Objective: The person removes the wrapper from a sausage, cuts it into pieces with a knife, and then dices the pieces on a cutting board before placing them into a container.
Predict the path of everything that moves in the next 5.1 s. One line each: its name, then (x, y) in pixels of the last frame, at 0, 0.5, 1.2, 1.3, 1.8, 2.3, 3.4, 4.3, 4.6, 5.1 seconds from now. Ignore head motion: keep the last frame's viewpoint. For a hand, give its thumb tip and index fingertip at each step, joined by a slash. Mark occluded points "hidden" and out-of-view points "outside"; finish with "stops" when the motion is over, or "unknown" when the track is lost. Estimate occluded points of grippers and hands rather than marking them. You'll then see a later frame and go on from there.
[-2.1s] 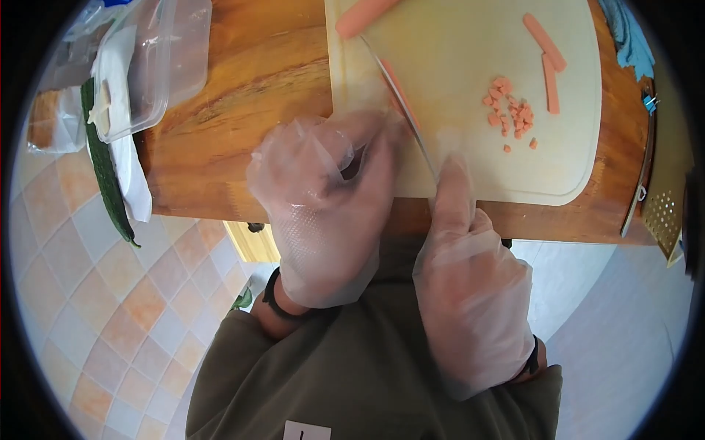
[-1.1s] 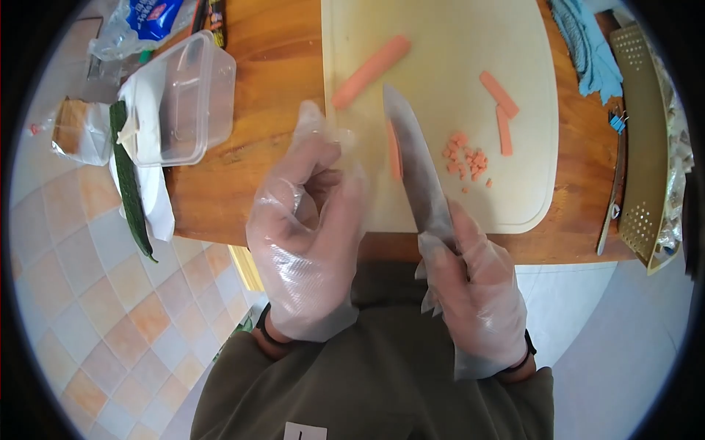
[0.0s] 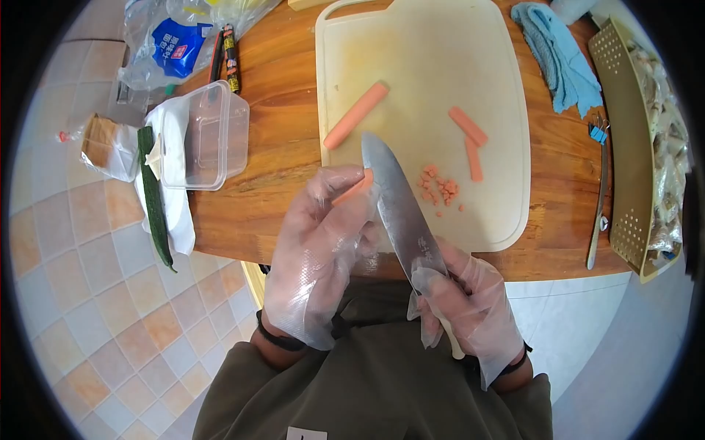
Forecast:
kitchen knife: (414, 236) (424, 230) (436, 226) (429, 226) (421, 227) (416, 220) (436, 229) (424, 223) stops
bunch of thin sausage strips: (354, 189) (363, 179) (350, 173) (353, 166) (363, 178) (352, 178) (374, 184) stops
left hand: (359, 197)/(366, 176) (360, 185)/(364, 176) (350, 195)/(350, 173) (352, 187)/(343, 157) (364, 214)/(321, 152) (361, 204)/(339, 170) (368, 201)/(361, 172) (358, 217)/(337, 177) (372, 205)/(362, 177) (363, 210)/(348, 177)
right hand: (430, 277)/(409, 237) (430, 275)/(419, 226) (440, 274)/(440, 235) (436, 276)/(437, 236) (433, 273)/(432, 233) (423, 270)/(429, 231) (447, 275)/(450, 235) (429, 282)/(437, 239) stops

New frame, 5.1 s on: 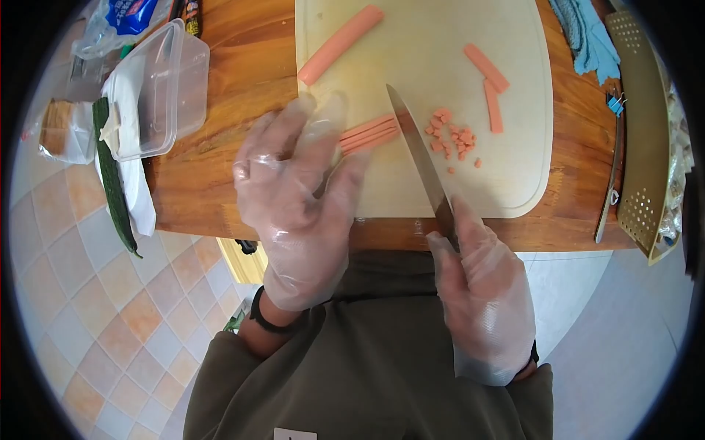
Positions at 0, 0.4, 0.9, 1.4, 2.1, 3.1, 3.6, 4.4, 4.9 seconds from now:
kitchen knife: (431, 178) (434, 176) (423, 180) (420, 184) (422, 183) (415, 170) (410, 174) (410, 171) (417, 164)
left hand: (354, 165)/(337, 122) (356, 164)/(343, 127) (363, 156)/(358, 137) (359, 156)/(358, 134) (362, 157)/(359, 136) (358, 159)/(358, 137) (362, 159)/(358, 135) stops
right hand: (439, 250)/(449, 196) (445, 247)/(453, 193) (438, 245)/(446, 200) (435, 247)/(445, 204) (434, 239)/(447, 197) (453, 255)/(432, 181) (447, 255)/(429, 181) (443, 253)/(426, 180) (451, 256)/(429, 180)

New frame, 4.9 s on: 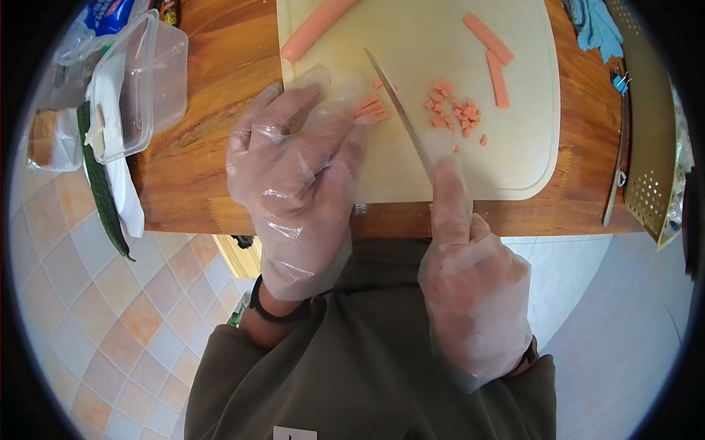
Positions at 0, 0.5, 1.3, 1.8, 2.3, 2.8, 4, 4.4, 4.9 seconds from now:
kitchen knife: (418, 143) (409, 149) (406, 153) (410, 153) (409, 152) (403, 155) (397, 155) stops
bunch of thin sausage strips: (365, 111) (366, 111) (363, 112) (361, 114) (354, 116) stops
left hand: (341, 140)/(348, 109) (356, 139)/(351, 115) (356, 137)/(348, 116) (346, 136)/(347, 109) (334, 145)/(330, 105) (330, 142)/(334, 118) stops
right hand: (458, 243)/(433, 160) (457, 242)/(424, 161) (435, 254)/(426, 162) (454, 242)/(434, 161) (434, 251)/(433, 155) (452, 243)/(423, 163) (443, 247)/(419, 161) (445, 249)/(419, 166) (444, 251)/(414, 165)

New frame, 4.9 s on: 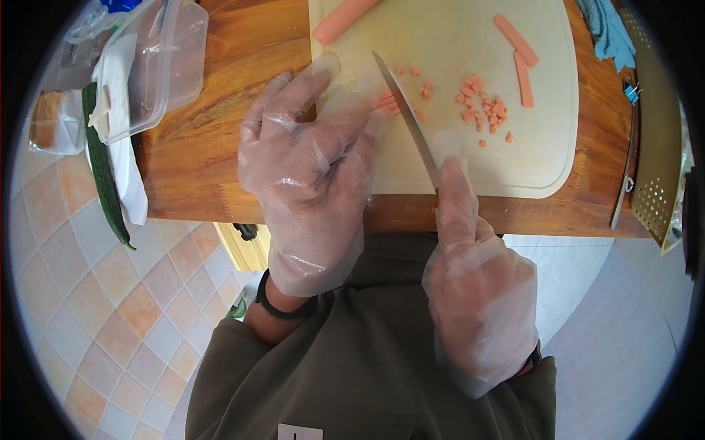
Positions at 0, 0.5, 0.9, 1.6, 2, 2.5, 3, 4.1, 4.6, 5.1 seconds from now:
left hand: (352, 134)/(368, 102) (359, 132)/(367, 106) (356, 131)/(366, 108) (359, 127)/(348, 94) (348, 132)/(353, 108) (352, 132)/(356, 112) stops

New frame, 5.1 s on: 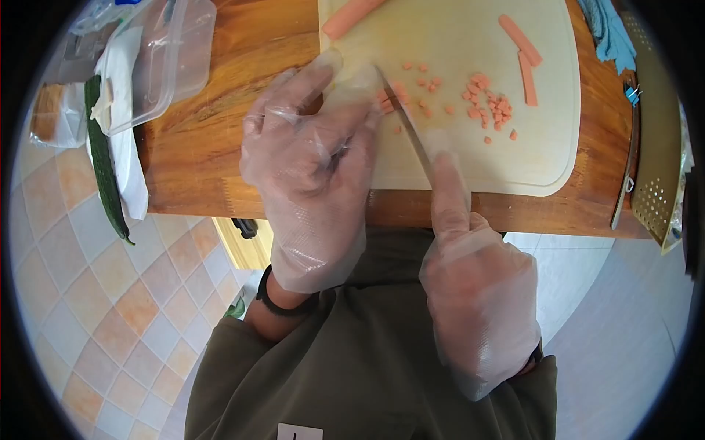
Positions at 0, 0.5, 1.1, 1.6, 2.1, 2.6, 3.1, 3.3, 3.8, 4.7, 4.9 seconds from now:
left hand: (355, 128)/(367, 102) (360, 123)/(364, 104) (355, 125)/(364, 101) (352, 125)/(345, 98) (354, 127)/(361, 105) (354, 124)/(363, 100) (357, 125)/(362, 104) (352, 125)/(357, 102) (347, 126)/(344, 95) (343, 121)/(344, 99) (349, 125)/(348, 105)
right hand: (465, 244)/(440, 156) (460, 248)/(437, 159) (463, 240)/(447, 152) (458, 249)/(428, 165) (456, 245)/(434, 154) (457, 247)/(440, 155) (464, 238)/(451, 151) (460, 242)/(444, 155) (457, 241)/(438, 150) (466, 239)/(442, 157) (471, 237)/(446, 158)

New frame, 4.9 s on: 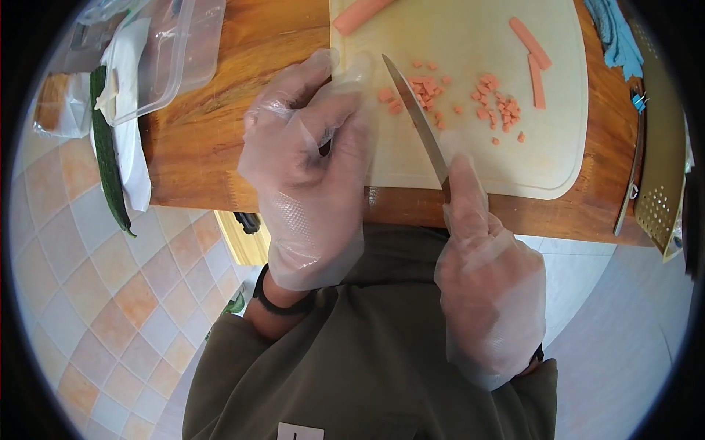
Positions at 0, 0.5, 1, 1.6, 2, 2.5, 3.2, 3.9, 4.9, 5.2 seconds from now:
kitchen knife: (432, 144) (427, 145) (424, 144) (427, 148) (487, 160) (501, 164) (514, 150) (503, 142) (552, 162) (553, 165)
bunch of thin sausage strips: (390, 100) (390, 100) (390, 100) (408, 97) (433, 82) (433, 82) (444, 79) (456, 76) (453, 88) (448, 72)
pile of diced sausage: (497, 102) (497, 102) (497, 102) (497, 102) (497, 102) (497, 102) (497, 102) (480, 103) (476, 91) (495, 102)
left hand: (358, 122)/(357, 101) (346, 115)/(346, 99) (349, 115)/(349, 98) (356, 119)/(354, 102) (383, 129)/(371, 63) (524, 188)/(453, 60) (538, 174)/(442, 63) (442, 114)/(461, 85) (487, 177)/(511, 101) (521, 140)/(462, 76)
right hand: (476, 238)/(454, 158) (474, 232)/(444, 159) (475, 234)/(440, 151) (457, 234)/(444, 144) (497, 254)/(516, 149) (511, 239)/(517, 156) (519, 229)/(524, 149) (523, 244)/(526, 166) (582, 209)/(580, 178) (584, 215)/(581, 182)

